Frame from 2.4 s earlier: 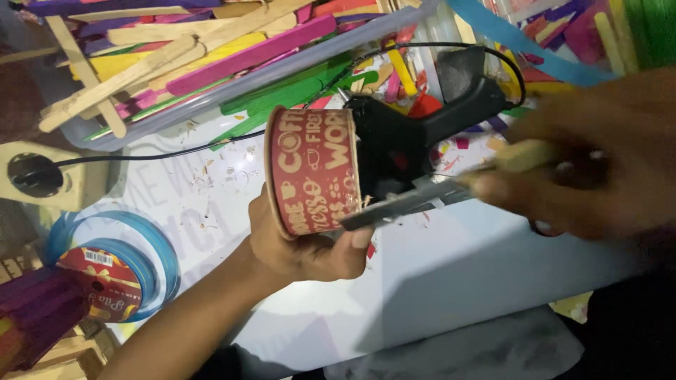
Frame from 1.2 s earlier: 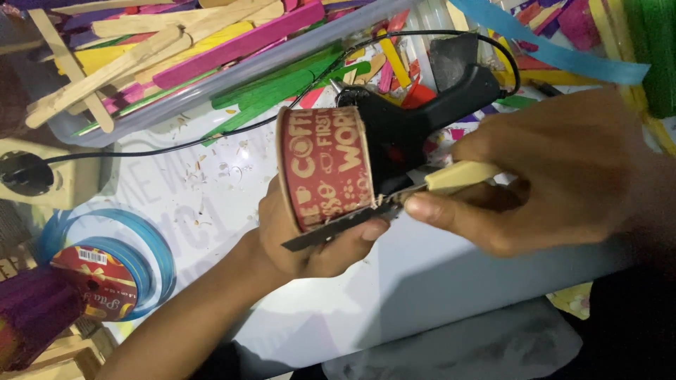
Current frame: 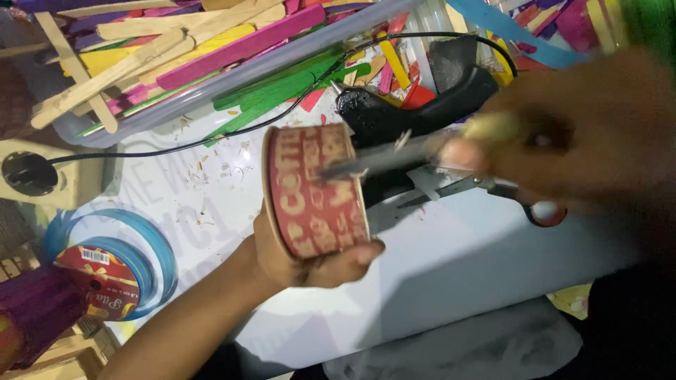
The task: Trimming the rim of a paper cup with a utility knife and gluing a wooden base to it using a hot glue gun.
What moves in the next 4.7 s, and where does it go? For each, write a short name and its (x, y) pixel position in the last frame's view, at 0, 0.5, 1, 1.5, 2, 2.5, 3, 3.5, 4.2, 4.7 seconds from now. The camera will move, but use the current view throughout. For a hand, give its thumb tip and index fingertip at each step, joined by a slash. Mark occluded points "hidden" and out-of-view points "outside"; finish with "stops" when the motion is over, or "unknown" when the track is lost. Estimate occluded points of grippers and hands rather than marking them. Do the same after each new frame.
red printed paper cup with wooden base: (315, 190) (307, 135) (326, 142) (313, 123) (328, 117) (339, 134) (384, 157) (406, 165) (378, 164) (375, 159)
utility knife with cream handle: (454, 140) (469, 115) (512, 46) (520, 37) (536, 9) (511, 29) (474, 87) (531, 98) (510, 116) (488, 119)
left hand: (371, 254)/(303, 215) (339, 207)/(312, 103) (268, 132)/(319, 102) (250, 102)/(306, 78) (255, 94)/(327, 67) (259, 92)/(343, 91) (355, 163)/(378, 145) (380, 239)/(395, 171) (378, 215)/(389, 143) (384, 227)/(383, 171)
right hand: (445, 140)/(512, 183) (512, 133)/(487, 126) (505, 61)/(516, 116) (510, 48)/(471, 74) (534, 26)/outside (514, 46)/(490, 46) (432, 167)/(434, 102) (467, 169)/(466, 108) (435, 162)/(449, 119) (429, 156)/(444, 109)

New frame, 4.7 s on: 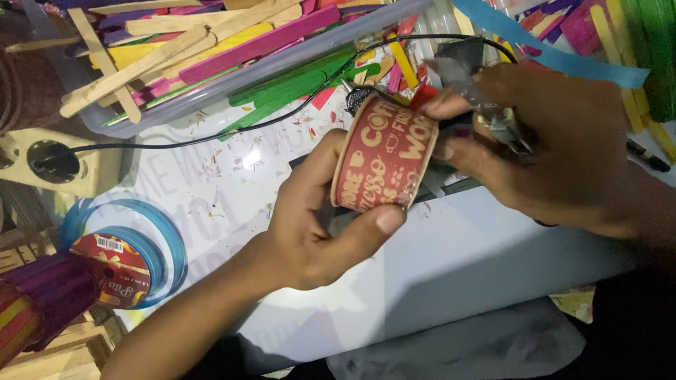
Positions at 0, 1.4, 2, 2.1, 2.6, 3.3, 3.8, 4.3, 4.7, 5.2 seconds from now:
red printed paper cup with wooden base: (384, 154) (363, 137) (346, 140) (350, 141) (351, 144) (354, 147) (357, 148) (356, 146) stops
utility knife with cream handle: (494, 118) (449, 176) (465, 163) (471, 164) (439, 181) (442, 180) (446, 179) (454, 175) (460, 171) (462, 169)
left hand: (393, 216)/(392, 164) (402, 196)/(379, 176) (392, 205)/(366, 176) (392, 206)/(367, 183) (390, 197)/(371, 182) (387, 203)/(374, 175) (387, 207)/(372, 184) (388, 207)/(364, 184) (388, 207)/(358, 182) (385, 206)/(355, 185)
right hand: (436, 153)/(452, 108) (493, 214)/(431, 195) (468, 200)/(481, 142) (459, 179)/(496, 176) (425, 183)/(503, 196) (436, 198)/(510, 198) (442, 208)/(529, 207) (463, 213)/(491, 189) (471, 211)/(483, 161) (462, 203)/(488, 150)

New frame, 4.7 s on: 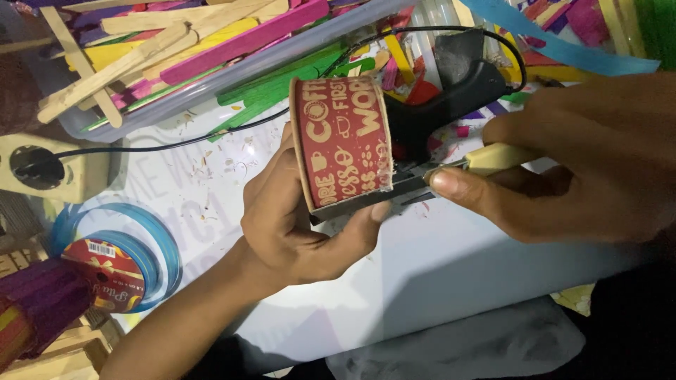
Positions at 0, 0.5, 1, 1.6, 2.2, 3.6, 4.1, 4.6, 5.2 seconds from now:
red printed paper cup with wooden base: (341, 141) (340, 142) (335, 139) (318, 134) (355, 145) (328, 146) (344, 141) stops
utility knife with cream handle: (458, 166) (461, 164) (467, 157) (466, 161) (438, 176) (521, 110) (440, 170) (434, 174) (438, 176)
left hand: (380, 209)/(348, 182) (377, 208)/(345, 185) (371, 207)/(343, 181) (357, 186)/(336, 183) (398, 206)/(366, 183) (368, 210)/(339, 205) (389, 208)/(365, 184) (392, 203)/(374, 190) (397, 208)/(373, 197)
right hand: (470, 208)/(482, 155) (460, 201)/(488, 144) (467, 184)/(492, 144) (468, 190)/(483, 150) (433, 192)/(522, 196) (537, 137)/(532, 161) (428, 178)/(498, 177) (421, 184)/(495, 181) (427, 187)/(500, 188)

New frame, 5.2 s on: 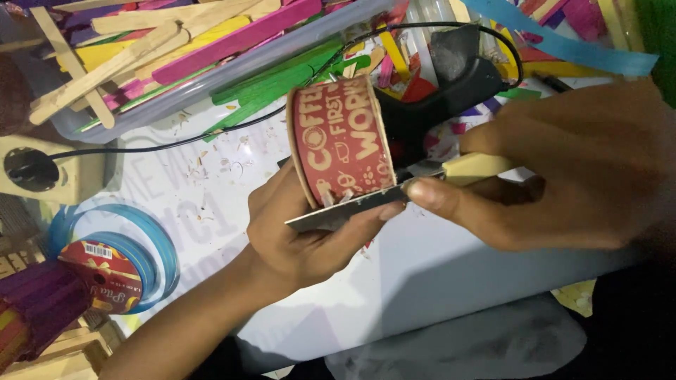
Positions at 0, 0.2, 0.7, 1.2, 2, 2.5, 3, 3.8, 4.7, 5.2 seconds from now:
red printed paper cup with wooden base: (341, 139) (340, 142) (335, 144) (328, 143) (302, 139) (281, 135) (344, 171) (385, 189) stops
utility knife with cream handle: (435, 174) (429, 174) (436, 170) (447, 161) (493, 94) (518, 44) (516, 58) (457, 142) (465, 120) (512, 76)
left hand: (393, 207)/(370, 196) (392, 207)/(367, 190) (382, 209)/(352, 189) (372, 208)/(342, 192) (324, 183)/(303, 185) (300, 177)/(296, 157) (372, 215)/(336, 213) (454, 182)/(397, 207) (363, 124)/(344, 94) (329, 54)/(332, 53)
right hand: (424, 185)/(497, 186) (418, 188)/(505, 188) (424, 183)/(491, 179) (445, 191)/(493, 170) (501, 94)/(483, 57) (509, 64)/(461, 60) (509, 69)/(506, 138) (466, 162)/(469, 169) (484, 140)/(473, 144) (528, 92)/(511, 139)

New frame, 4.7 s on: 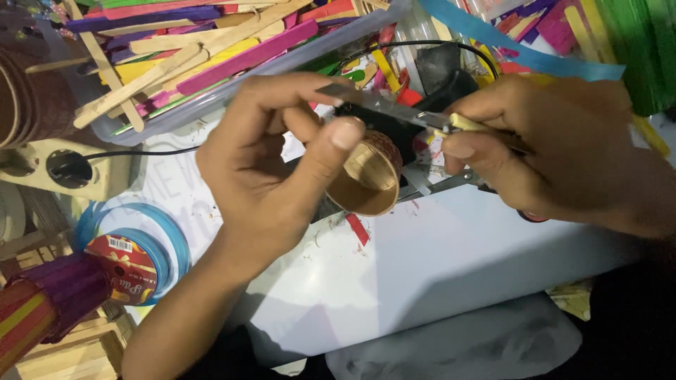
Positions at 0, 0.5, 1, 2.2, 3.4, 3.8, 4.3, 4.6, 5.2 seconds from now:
red printed paper cup with wooden base: (364, 174) (364, 174) (364, 174) (398, 147) (401, 134) (402, 139) (406, 104) (410, 103) (410, 116)
utility knife with cream handle: (444, 122) (477, 82) (496, 60) (467, 73) (490, 60) (477, 78) (493, 80) (492, 83) (487, 96)
left hand: (345, 119)/(330, 95) (317, 64)/(320, 63) (345, 177)/(352, 165) (360, 134)/(399, 112) (422, 200)/(359, 107) (409, 195)/(393, 109) (388, 133)/(383, 111) (389, 143)/(423, 157) (403, 177)/(373, 93)
right hand: (459, 138)/(453, 144) (487, 94)/(483, 137) (508, 64)/(503, 91) (430, 166)/(417, 101) (451, 148)/(447, 90) (436, 165)/(443, 101) (433, 153)/(453, 108) (437, 157)/(449, 91) (444, 147)/(456, 157)

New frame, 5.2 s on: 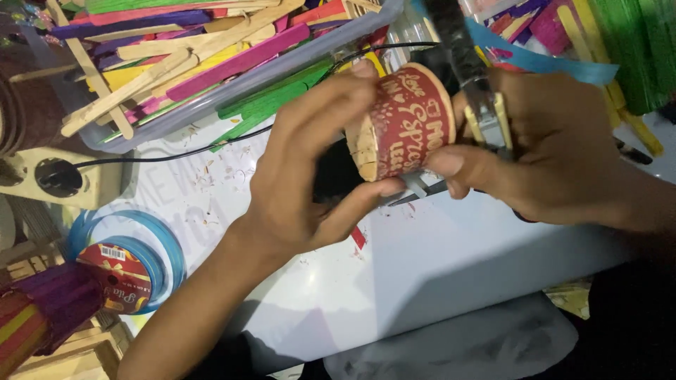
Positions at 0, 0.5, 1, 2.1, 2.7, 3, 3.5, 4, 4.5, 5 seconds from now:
red printed paper cup with wooden base: (402, 122) (392, 186) (374, 202) (389, 146) (348, 125) (312, 121) (312, 138) (325, 148) (334, 161) (330, 161)
utility knife with cream handle: (481, 100) (489, 103) (489, 124) (466, 78) (489, 94) (481, 92) (414, 153) (408, 169) (402, 185) (396, 180)
left hand: (398, 183)/(364, 100) (345, 186)/(401, 138) (381, 195)/(362, 149) (427, 219)/(390, 181) (366, 191)/(331, 171) (348, 176)/(324, 159) (339, 188)/(325, 167) (365, 193)/(329, 179) (364, 199)/(361, 203) (364, 201)/(351, 198)
right hand: (438, 151)/(450, 161) (440, 173)/(443, 127) (426, 186)/(425, 166) (425, 181)/(419, 81) (484, 105)/(462, 125) (472, 118)/(449, 60) (441, 171)/(425, 134) (452, 192)/(413, 173) (442, 197)/(406, 186) (438, 181)/(398, 181)

